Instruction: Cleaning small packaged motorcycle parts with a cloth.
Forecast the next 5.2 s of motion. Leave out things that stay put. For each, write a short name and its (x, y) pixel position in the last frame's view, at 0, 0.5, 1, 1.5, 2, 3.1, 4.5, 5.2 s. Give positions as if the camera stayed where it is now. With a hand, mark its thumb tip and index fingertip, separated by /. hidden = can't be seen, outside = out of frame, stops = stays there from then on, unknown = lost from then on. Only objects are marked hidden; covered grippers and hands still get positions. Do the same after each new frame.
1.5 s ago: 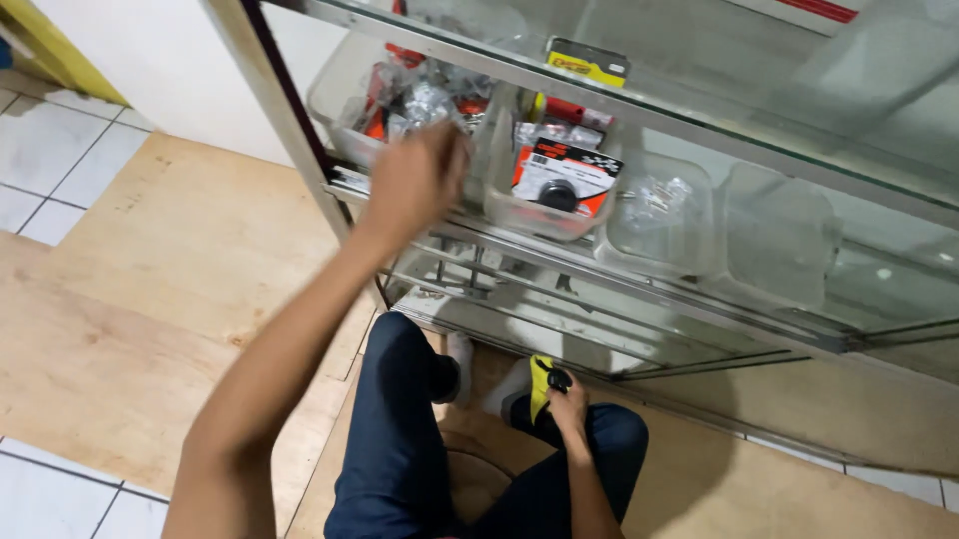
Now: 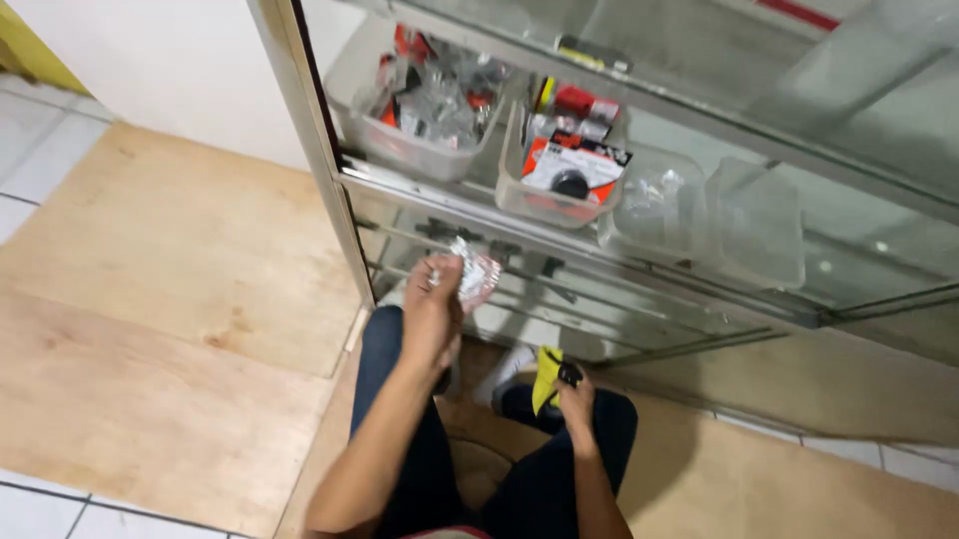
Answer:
yellow cloth with black trim: (551, 379) (623, 345) (613, 344) (585, 365) (645, 324) (581, 374) (675, 319) (630, 337)
small clear packet of metal parts: (474, 274) (534, 308) (542, 342) (547, 349) (556, 361) (561, 354) (563, 359) (563, 368)
left hand: (452, 262)/(453, 264) (516, 319)/(523, 289) (527, 352)/(548, 326) (528, 369)/(556, 345) (532, 362)/(557, 339) (532, 369)/(561, 345) (532, 356)/(564, 335) (533, 367)/(570, 347)
right hand: (556, 380)/(566, 360) (614, 373)/(624, 339) (589, 367)/(582, 352) (555, 408)/(538, 395) (614, 354)/(615, 323) (554, 428)/(536, 411) (648, 334)/(659, 310) (603, 374)/(599, 349)

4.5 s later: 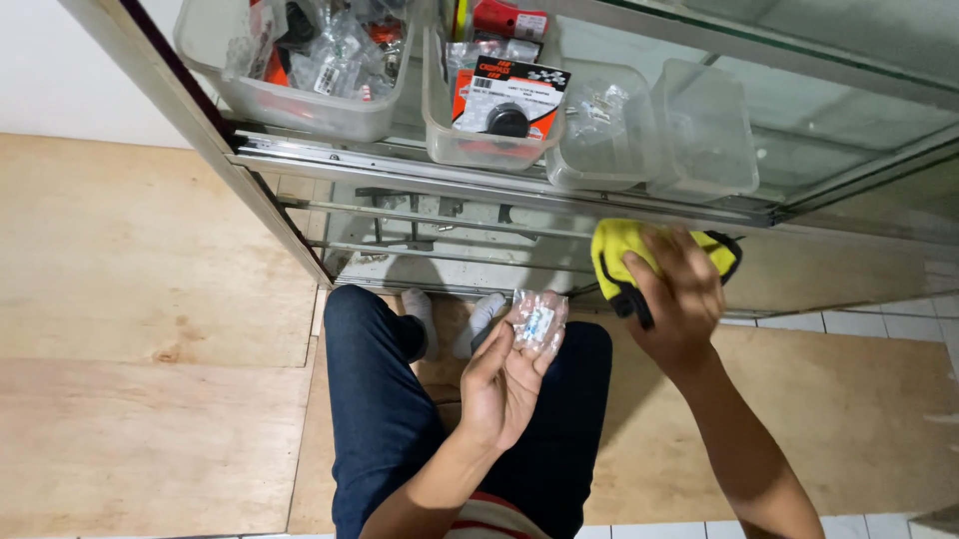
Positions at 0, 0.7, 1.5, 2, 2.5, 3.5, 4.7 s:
yellow cloth with black trim: (647, 264) (604, 290) (596, 289) (565, 315) (607, 281) (574, 326) (628, 289)
small clear packet of metal parts: (536, 320) (538, 331) (526, 320) (522, 305) (517, 317) (515, 322) (526, 341)
left hand: (504, 323)/(534, 295) (507, 335)/(542, 307) (496, 325)/(525, 296) (493, 337)/(519, 304) (485, 327)/(512, 297) (489, 349)/(524, 307) (493, 354)/(523, 314)
right hand: (620, 282)/(630, 256) (579, 332)/(573, 307) (575, 317)/(569, 295) (542, 366)/(523, 352) (590, 328)/(589, 285) (546, 383)/(534, 366) (616, 307)/(601, 275)

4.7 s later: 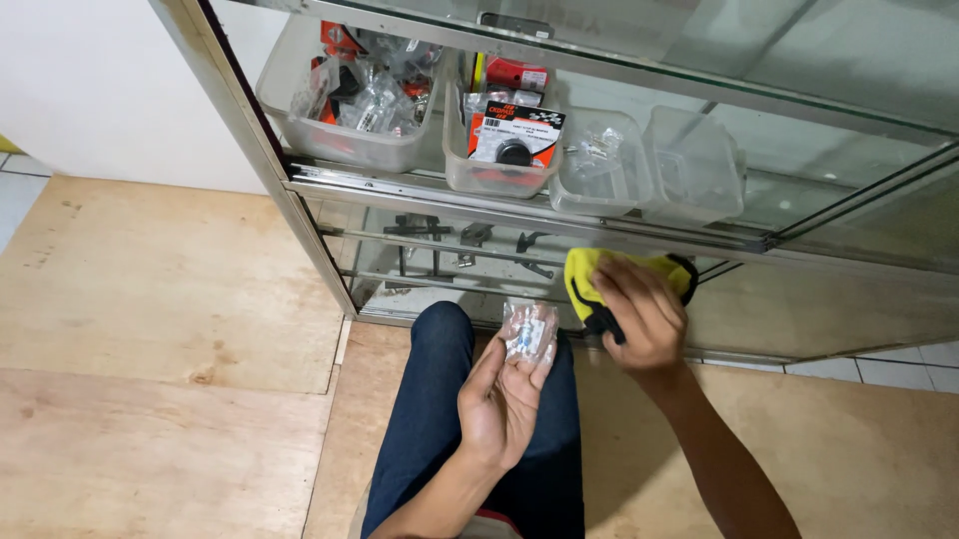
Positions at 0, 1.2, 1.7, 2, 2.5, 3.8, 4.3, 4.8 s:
yellow cloth with black trim: (617, 287) (565, 311) (565, 296) (582, 286) (571, 305) (576, 303) (597, 269) (568, 285)
small clear packet of metal parts: (527, 332) (522, 303) (515, 294) (528, 313) (531, 291) (524, 294) (524, 310) (513, 324)
left hand: (497, 341)/(526, 310) (499, 325)/(524, 295) (505, 320)/(523, 286) (510, 320)/(532, 286) (513, 324)/(537, 298) (496, 319)/(526, 289) (485, 316)/(523, 289) (483, 316)/(521, 291)
right hand: (609, 305)/(592, 273) (542, 363)/(525, 345) (563, 321)/(545, 304) (567, 315)/(550, 297) (559, 339)/(540, 325) (566, 331)/(549, 320) (586, 285)/(570, 262) (543, 316)/(526, 306)

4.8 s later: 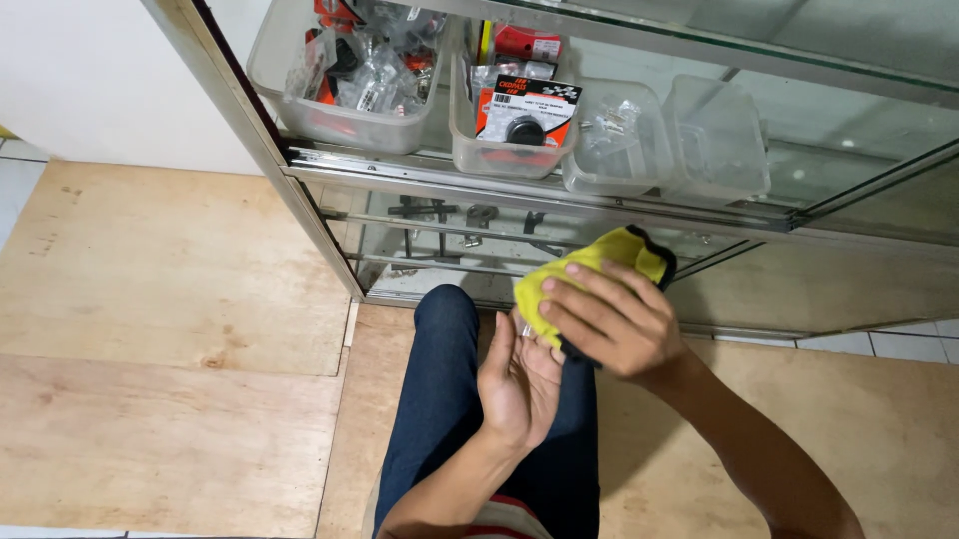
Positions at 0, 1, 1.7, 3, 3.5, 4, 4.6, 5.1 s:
yellow cloth with black trim: (590, 281) (620, 282) (586, 292) (634, 269) (617, 277) (622, 282) (595, 287) (582, 299)
small clear packet of metal parts: (530, 322) (539, 301) (528, 273) (548, 298) (546, 304) (542, 303) (534, 298) (535, 284)
left hand: (498, 313)/(537, 286) (521, 321)/(534, 273) (511, 302)/(540, 274) (523, 310)/(545, 275) (521, 314)/(549, 279) (514, 312)/(539, 284) (520, 312)/(542, 279) (510, 314)/(530, 286)
right hand: (563, 315)/(545, 305) (609, 313)/(604, 277) (579, 340)/(567, 287) (620, 292)/(613, 261) (596, 305)/(588, 288) (603, 307)/(588, 293) (574, 324)/(559, 312) (559, 337)/(538, 325)

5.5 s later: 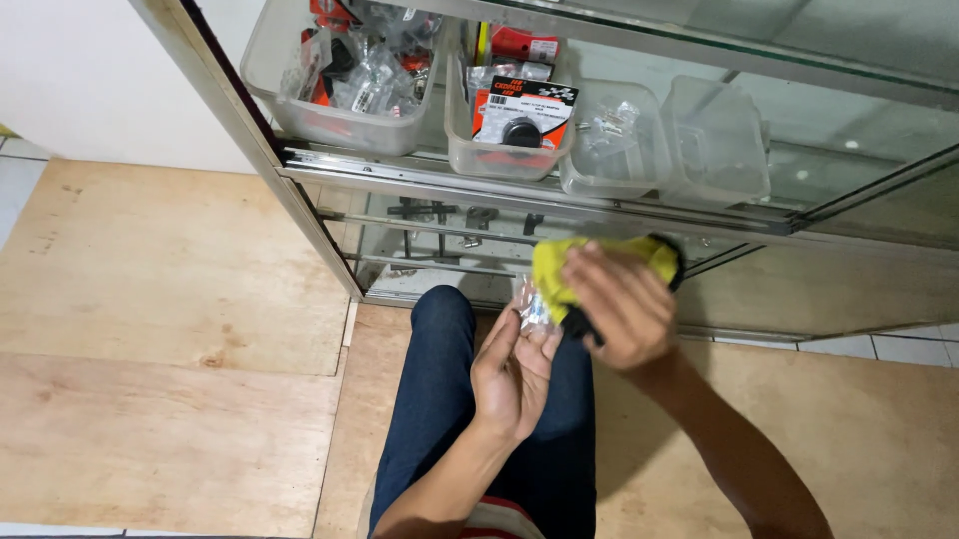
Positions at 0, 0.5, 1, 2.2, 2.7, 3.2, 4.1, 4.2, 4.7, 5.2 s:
yellow cloth with black trim: (599, 275) (593, 337) (583, 336) (583, 336) (570, 338) (572, 318) (566, 344) (577, 337) (560, 351) (603, 306)
small clear packet of metal parts: (533, 302) (542, 300) (550, 294) (534, 294) (533, 292) (524, 285) (524, 294) stops
left hand: (509, 316)/(532, 282) (513, 312)/(541, 279) (516, 312)/(540, 294) (505, 305)/(533, 281) (501, 307)/(528, 278) (500, 313)/(523, 286) (491, 308)/(520, 274) (490, 307)/(520, 276) (484, 307)/(514, 271) (492, 305)/(521, 271)
right hand: (591, 301)/(574, 260) (614, 383)/(580, 336) (585, 364)/(555, 331) (604, 368)/(569, 322) (579, 356)/(544, 331) (566, 339)/(540, 307) (579, 374)/(543, 346) (583, 370)/(553, 341) (570, 376)/(533, 352) (623, 330)/(596, 287)

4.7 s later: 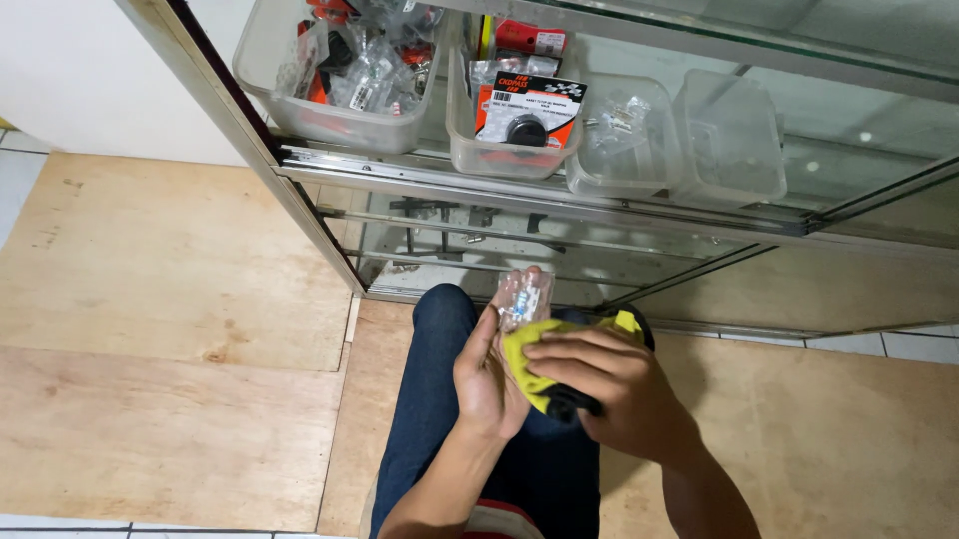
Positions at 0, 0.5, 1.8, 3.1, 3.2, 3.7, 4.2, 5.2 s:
yellow cloth with black trim: (566, 361) (613, 316) (579, 321) (591, 361) (626, 335) (559, 364) (555, 330) (577, 374)
small clear packet of metal parts: (523, 299) (527, 302) hidden (529, 307) (532, 309) (524, 303) (530, 292) (553, 327)
left hand: (487, 312)/(519, 274) (495, 311)/(526, 274) (522, 321)/(546, 286) (502, 317)/(525, 281) (504, 318)/(530, 283) (494, 315)/(521, 284) (482, 322)/(524, 300) (517, 314)/(551, 317)
right hand: (576, 386)/(538, 362) (633, 341)/(606, 298) (584, 354)/(571, 305) (600, 374)/(613, 330) (623, 343)/(646, 307) (582, 393)/(563, 353) (552, 357)/(537, 328) (594, 380)/(597, 286)

